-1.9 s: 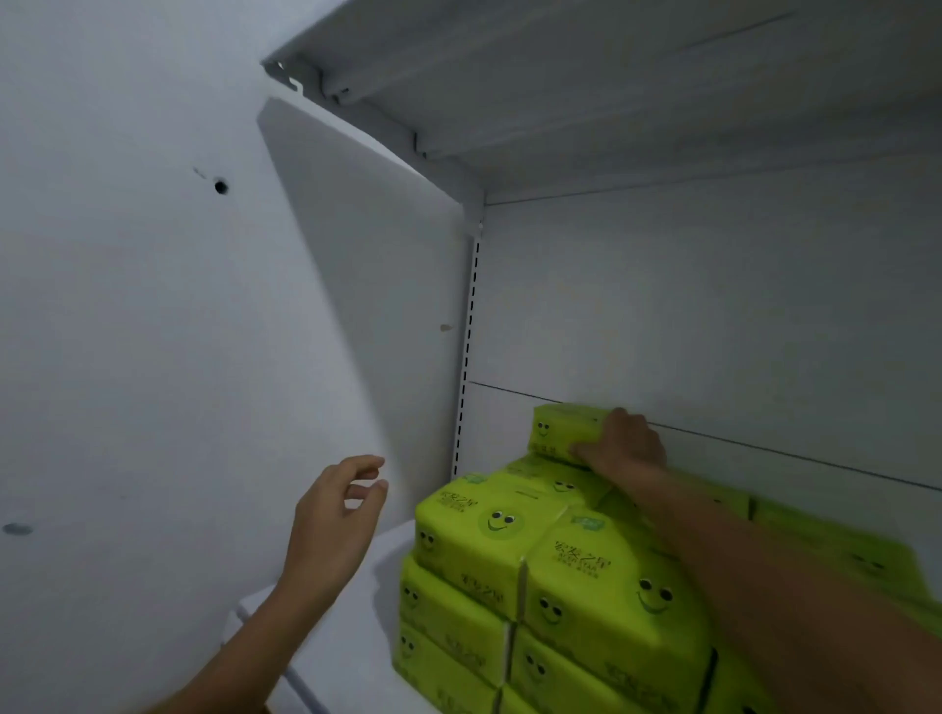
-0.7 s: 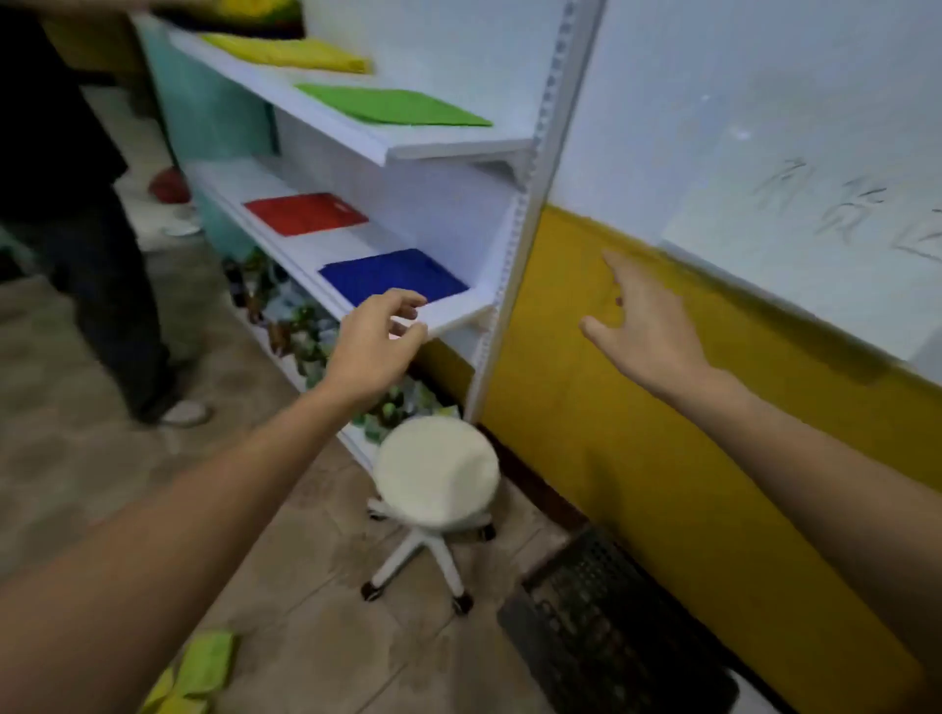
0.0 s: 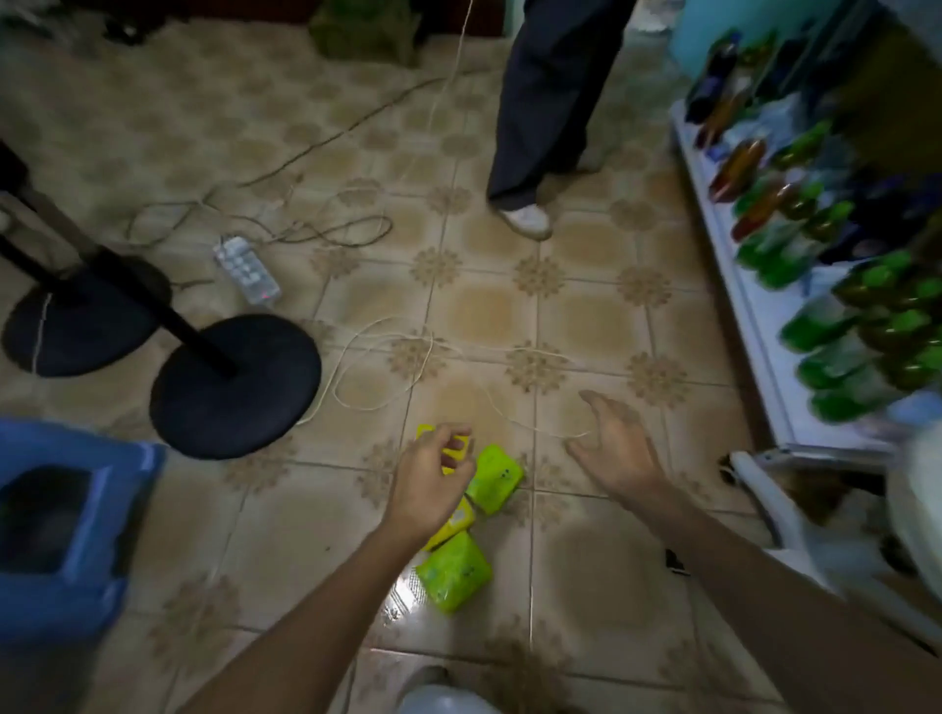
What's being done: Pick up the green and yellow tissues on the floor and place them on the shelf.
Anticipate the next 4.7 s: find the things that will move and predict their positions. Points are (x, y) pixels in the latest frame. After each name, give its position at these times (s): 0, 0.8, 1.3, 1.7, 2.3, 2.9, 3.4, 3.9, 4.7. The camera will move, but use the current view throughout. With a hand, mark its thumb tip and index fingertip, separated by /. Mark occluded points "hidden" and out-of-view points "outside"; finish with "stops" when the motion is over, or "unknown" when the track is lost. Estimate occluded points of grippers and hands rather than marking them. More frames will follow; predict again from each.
green smiley tissue pack: (495, 478) (526, 439) hidden hidden hidden hidden hidden hidden hidden
left hand: (468, 463)/(474, 434) (528, 475)/(488, 429) unknown
right hand: (566, 439)/(581, 391) (542, 473)/(549, 425) unknown

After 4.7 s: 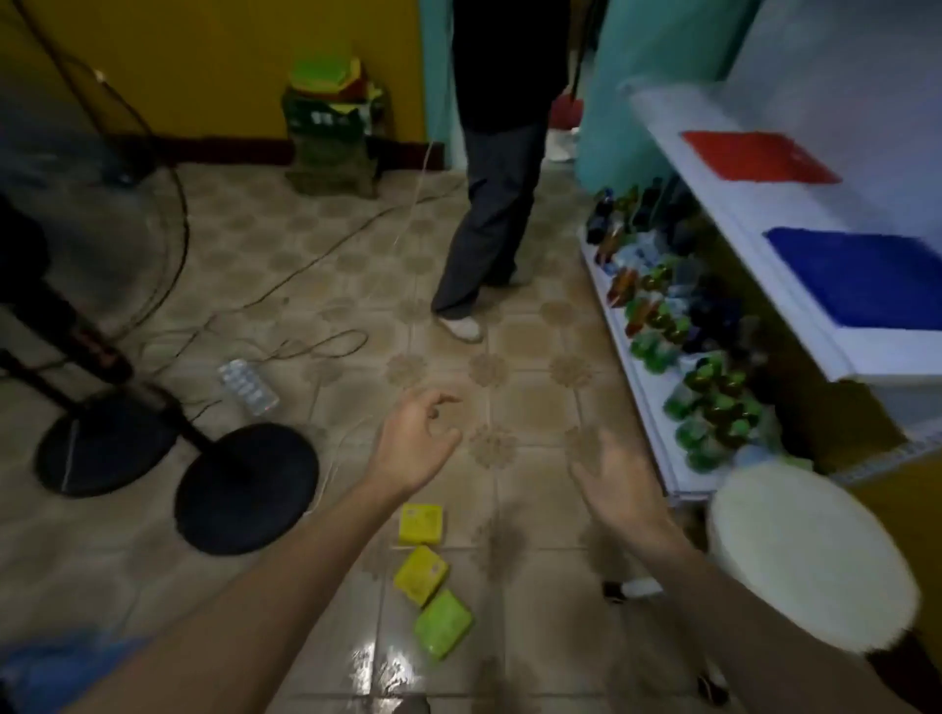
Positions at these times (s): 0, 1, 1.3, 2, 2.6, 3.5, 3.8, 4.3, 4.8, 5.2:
green smiley tissue pack: (443, 624) (450, 611) (521, 555) hidden hidden hidden hidden hidden hidden hidden
left hand: (455, 429)/(461, 399) (452, 635)/(428, 597) (515, 585)/(490, 527) unknown
right hand: (574, 456)/(595, 422) (462, 631)/(468, 584) (533, 593)/(540, 545) unknown

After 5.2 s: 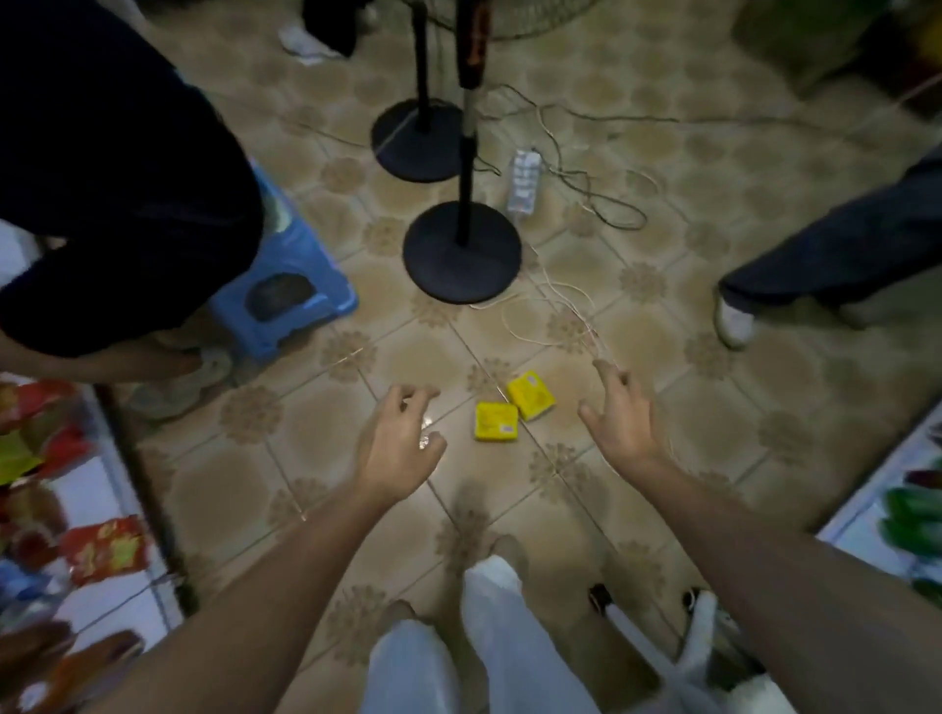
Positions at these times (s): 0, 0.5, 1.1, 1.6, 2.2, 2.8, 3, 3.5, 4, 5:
yellow winking tissue pack: (496, 421) (496, 421) (496, 409) (486, 405) (464, 406) (275, 404) outside hidden hidden hidden
left hand: (439, 430)/(433, 394) (482, 437)/(481, 416) (492, 428)/(483, 397) (497, 419)/(493, 407) (463, 422)/(449, 388) (285, 435)/(222, 414) outside unknown
right hand: (581, 398)/(597, 355) (527, 431)/(538, 406) (513, 403)/(516, 402) (487, 406)/(496, 391) (466, 426)/(481, 394) (312, 424)/(290, 385) outside unknown

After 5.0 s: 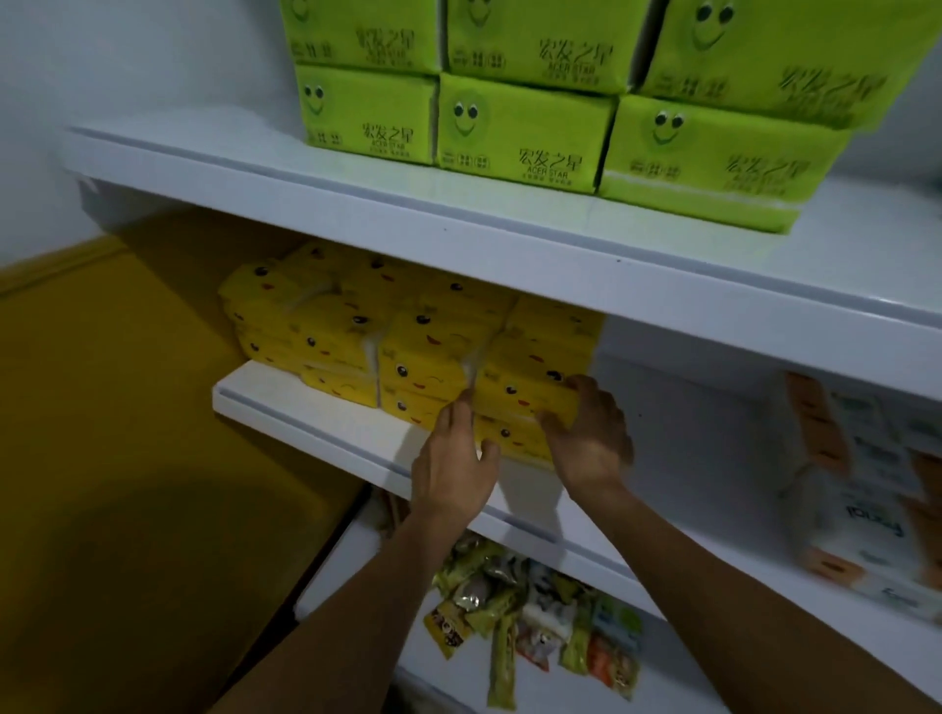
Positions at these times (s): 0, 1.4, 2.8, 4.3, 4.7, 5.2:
yellow winking tissue pack: hidden hidden hidden outside (448, 562) (421, 420)

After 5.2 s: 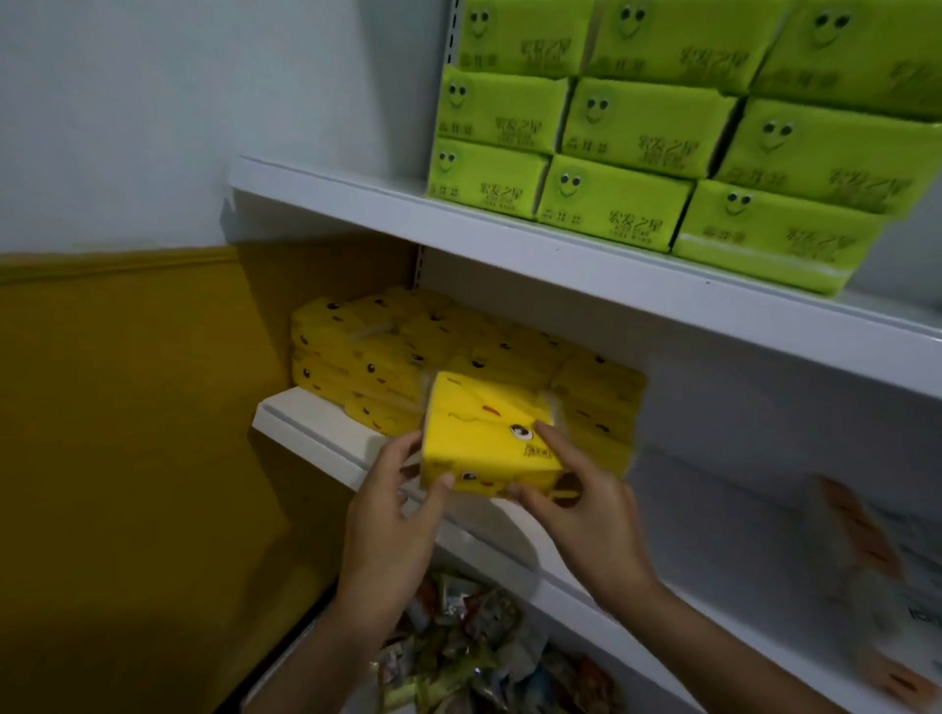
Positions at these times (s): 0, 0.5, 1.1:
yellow winking tissue pack: (490, 434) (557, 372) (704, 460)
left hand: (454, 465)/(440, 427) (509, 411)/(492, 372) (531, 469)/(534, 451)
right hand: (506, 485)/(532, 413) (581, 399)/(605, 353) (708, 462)/(739, 458)

